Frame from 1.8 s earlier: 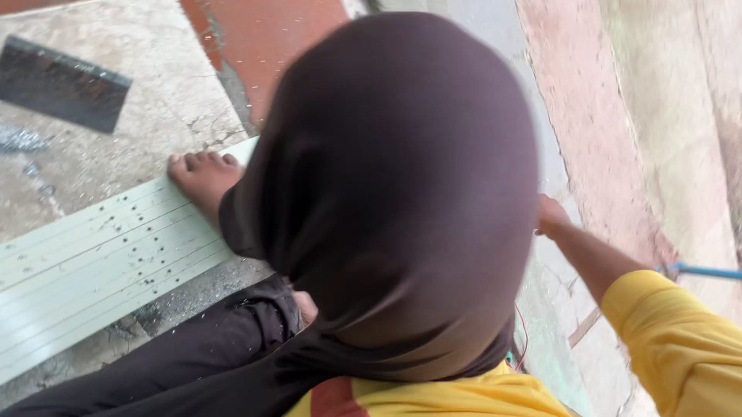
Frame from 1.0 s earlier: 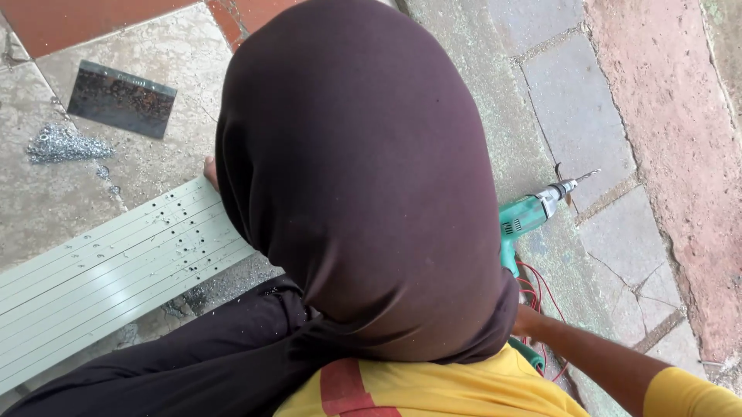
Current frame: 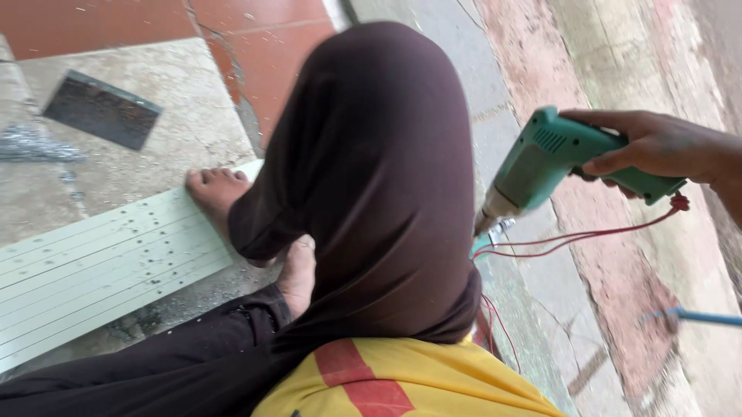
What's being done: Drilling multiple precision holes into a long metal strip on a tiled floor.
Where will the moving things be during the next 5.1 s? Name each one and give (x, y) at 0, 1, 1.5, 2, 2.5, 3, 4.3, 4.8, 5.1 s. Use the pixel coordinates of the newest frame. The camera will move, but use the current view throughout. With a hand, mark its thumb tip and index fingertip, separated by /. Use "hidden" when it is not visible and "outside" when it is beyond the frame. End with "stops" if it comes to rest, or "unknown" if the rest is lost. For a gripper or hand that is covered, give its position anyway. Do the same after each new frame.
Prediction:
green electric drill with a thick stubby bit: (543, 162) (55, 255) (82, 233) (75, 230) (69, 226) (76, 248) (56, 244) (85, 252) (67, 230)
right hand: (580, 176)/(560, 126) (143, 214)/(33, 185) (140, 238)/(70, 191) (132, 228)/(60, 188) (127, 227)/(57, 188) (104, 249)/(48, 220) (62, 270)/outside (80, 275)/(29, 249) (84, 243)/(16, 214)

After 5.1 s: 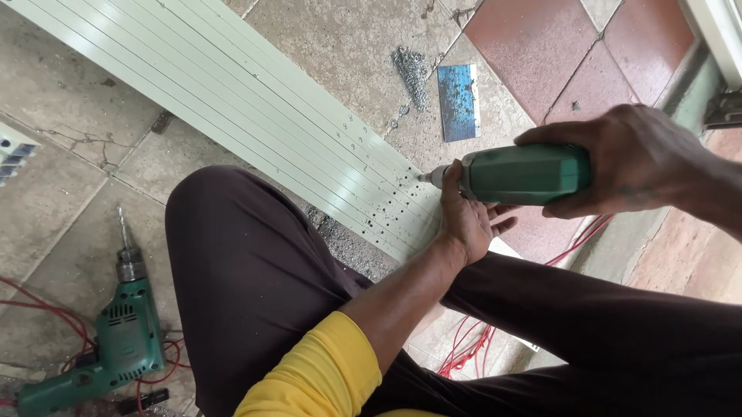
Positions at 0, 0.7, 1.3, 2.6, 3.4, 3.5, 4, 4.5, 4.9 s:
green electric drill with a thick stubby bit: (516, 175) (554, 186) (529, 187) (502, 160) (497, 187) (490, 183) (512, 158) (493, 184) (516, 175)
left hand: (451, 165)/(500, 168) (485, 167)/(521, 180) (469, 164)/(507, 180) (442, 154)/(489, 160) (449, 162)/(483, 166) (440, 160)/(479, 161) (445, 149)/(494, 157) (441, 162)/(476, 161) (450, 154)/(485, 165)
right hand: (558, 216)/(534, 146) (604, 234)/(572, 157) (564, 223)/(537, 158) (536, 196)/(515, 127) (532, 222)/(499, 154) (527, 219)/(499, 151) (555, 193)/(529, 127) (532, 215)/(501, 153) (544, 209)/(521, 143)

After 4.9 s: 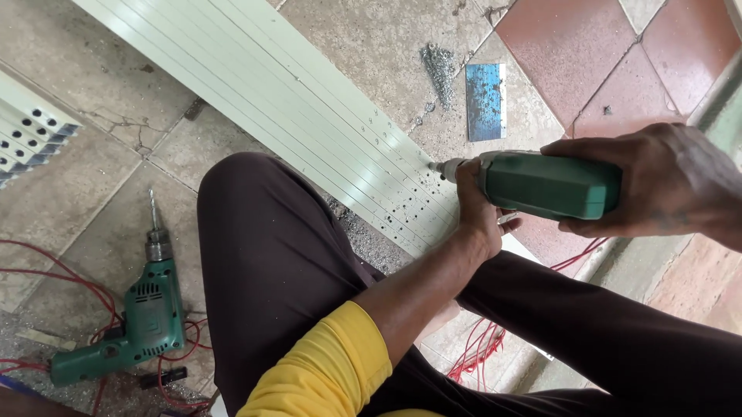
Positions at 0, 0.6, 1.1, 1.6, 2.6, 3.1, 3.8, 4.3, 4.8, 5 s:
green electric drill with a thick stubby bit: (538, 184) (574, 200) (532, 234) (518, 217) (551, 202) (543, 202) (546, 203) (524, 206) (519, 200) (535, 189)
left hand: (472, 162)/(506, 173) (503, 169)/(533, 181) (551, 231)/(554, 203) (481, 174)/(505, 172) (484, 174)/(531, 189) (480, 173)/(525, 187) (490, 177)/(525, 191) (472, 179)/(513, 184) (469, 175)/(515, 176) (476, 171)/(515, 173)
right hand: (567, 219)/(545, 153) (634, 258)/(591, 175) (591, 234)/(569, 189) (609, 276)/(549, 196) (582, 245)/(553, 176) (566, 244)/(541, 175) (575, 247)/(546, 174) (562, 248)/(532, 181) (564, 243)/(526, 173) (579, 230)/(544, 163)

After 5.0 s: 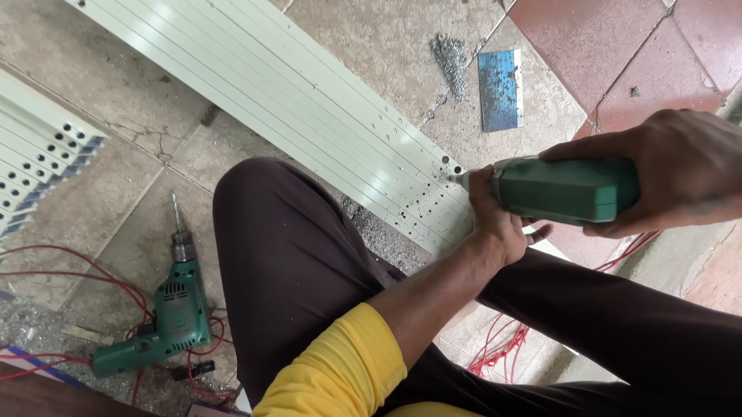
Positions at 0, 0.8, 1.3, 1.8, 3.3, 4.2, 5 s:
green electric drill with a thick stubby bit: (551, 190) (546, 200) (567, 194) (545, 186) (523, 180) (521, 179) (573, 175)
left hand: (487, 171)/(530, 171) (483, 173)/(520, 176) (501, 169)/(526, 177) (481, 165)/(519, 172) (461, 163)/(505, 160) (459, 163)/(505, 156) (483, 160)/(514, 166)
right hand: (599, 235)/(560, 162) (597, 240)/(558, 165) (619, 243)/(572, 165) (593, 229)/(541, 156) (569, 229)/(532, 156) (564, 222)/(536, 149) (615, 219)/(568, 147)

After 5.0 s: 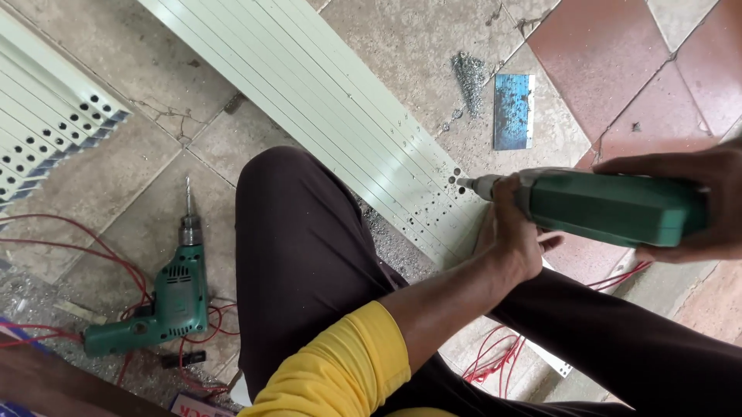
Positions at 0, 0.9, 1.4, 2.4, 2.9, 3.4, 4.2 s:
green electric drill with a thick stubby bit: (591, 205) (558, 253) (550, 253) (566, 262) stops
left hand: (504, 180)/(532, 189) (564, 264)/(593, 230) (576, 279)/(581, 261) (591, 280)/(584, 269) (590, 281)/(581, 267) (585, 291)/(578, 273) (583, 292)/(575, 268)
right hand: (629, 252)/(590, 177) (615, 271)/(590, 221) (620, 252)/(596, 200) (675, 212)/(664, 195) (665, 240)/(646, 233) (682, 252)/(675, 250) (687, 191)/(691, 140)

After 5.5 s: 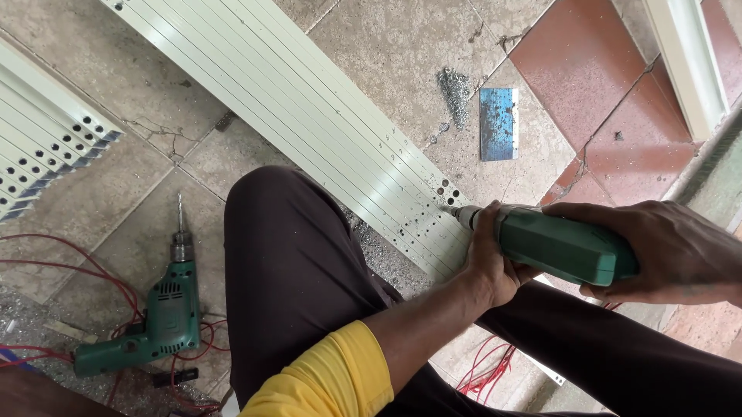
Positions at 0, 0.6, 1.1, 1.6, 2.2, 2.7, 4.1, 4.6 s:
green electric drill with a thick stubby bit: (551, 243) (550, 242) (544, 227) (555, 240) (559, 208) (586, 221) (548, 249) (555, 237)
left hand: (492, 205)/(530, 220) (486, 206)/(523, 214) (480, 198)/(525, 205) (497, 202)/(525, 213) (494, 185)/(537, 200) (512, 190)/(535, 199) (575, 263)/(571, 254) (580, 243)/(570, 239)
right hand: (586, 305)/(552, 215) (587, 297)/(547, 215) (590, 275)/(553, 202) (596, 290)/(561, 209) (606, 256)/(572, 188) (612, 266)/(580, 191) (488, 124)/(487, 125) (470, 101)/(468, 99)

